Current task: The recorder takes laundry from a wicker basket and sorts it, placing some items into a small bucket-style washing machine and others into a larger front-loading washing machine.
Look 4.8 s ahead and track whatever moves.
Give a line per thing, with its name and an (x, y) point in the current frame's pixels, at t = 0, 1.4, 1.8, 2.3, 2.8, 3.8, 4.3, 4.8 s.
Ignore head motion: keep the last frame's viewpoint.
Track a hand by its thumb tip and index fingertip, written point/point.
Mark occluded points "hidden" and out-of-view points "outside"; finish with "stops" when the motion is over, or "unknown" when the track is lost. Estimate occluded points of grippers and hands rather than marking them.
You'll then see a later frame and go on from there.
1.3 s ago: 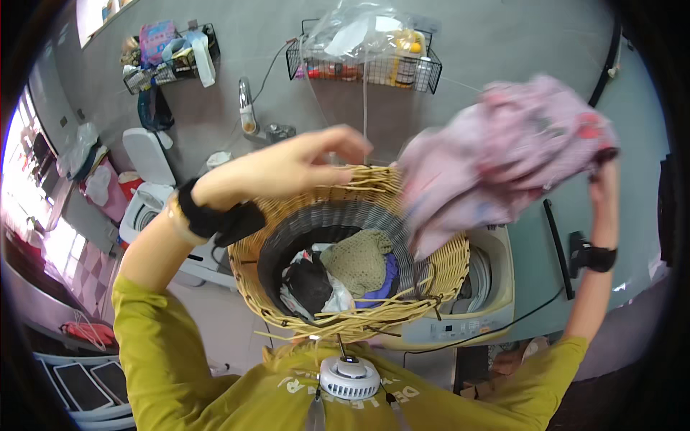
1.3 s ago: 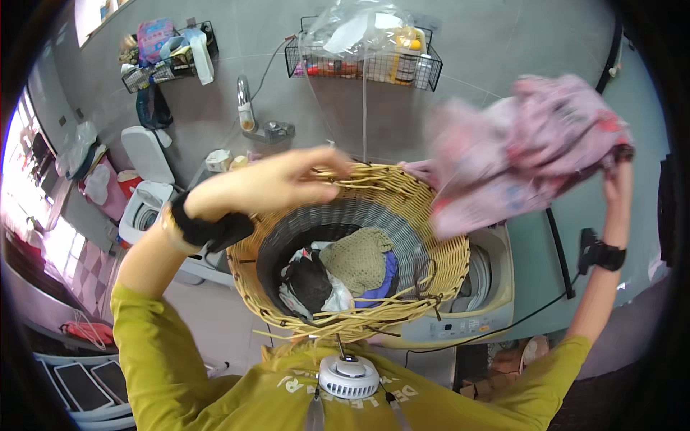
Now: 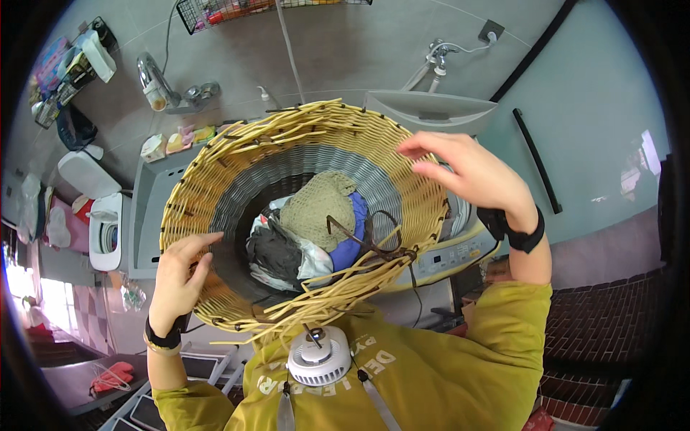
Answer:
dark gray garment: (274, 253) (119, 261) (91, 253) (148, 201) stops
beige open-knit sweater: (320, 208) (320, 208) (329, 216) (306, 195) (362, 96) (252, 92) (174, 83) (109, 209)
left hand: (210, 258)/(219, 236) (73, 276)/(72, 256) (78, 257)/(82, 267) (113, 194)/(112, 179) (288, 197)/(312, 156) unknown
right hand: (417, 167)/(407, 148) (264, 189)/(259, 187) (335, 211)/(319, 210) (339, 161)/(321, 168) outside (455, 168)/(412, 109) (425, 38)/(440, 36) (353, 192)/(348, 176)

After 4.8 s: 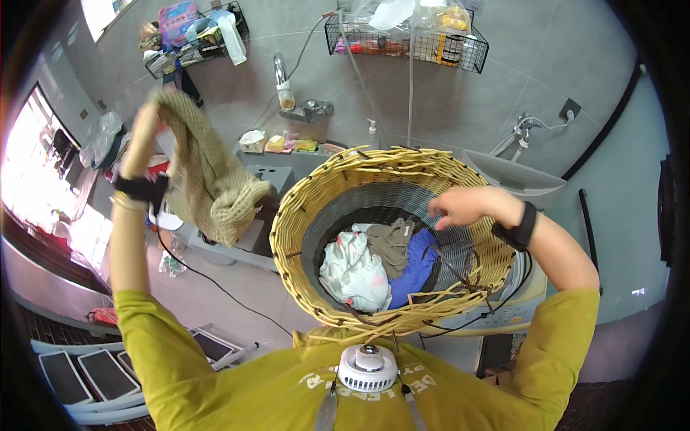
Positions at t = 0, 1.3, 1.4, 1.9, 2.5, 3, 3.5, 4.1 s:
beige open-knit sweater: (210, 178) (240, 229) stops
khaki brown garment: (390, 244) (182, 154) (178, 170) (209, 215) stops
white garment with red print: (354, 272) (354, 272) (354, 272) (349, 266) (566, 178) hidden hidden hidden
blue garment: (415, 269) (415, 269) (415, 269) (415, 269) (415, 269) (415, 269) (402, 278) (605, 133)
left hand: (158, 92)/(175, 94) (147, 150)/(146, 136) (154, 173)/(151, 157) (286, 275)/(310, 264) (289, 286)/(298, 293) (292, 286)/(301, 292) (295, 286)/(298, 293) (287, 279)/(294, 286)
right hand: (436, 231)/(433, 217) (421, 213)/(415, 206) (426, 250)/(420, 241) (379, 283)/(357, 279) unknown

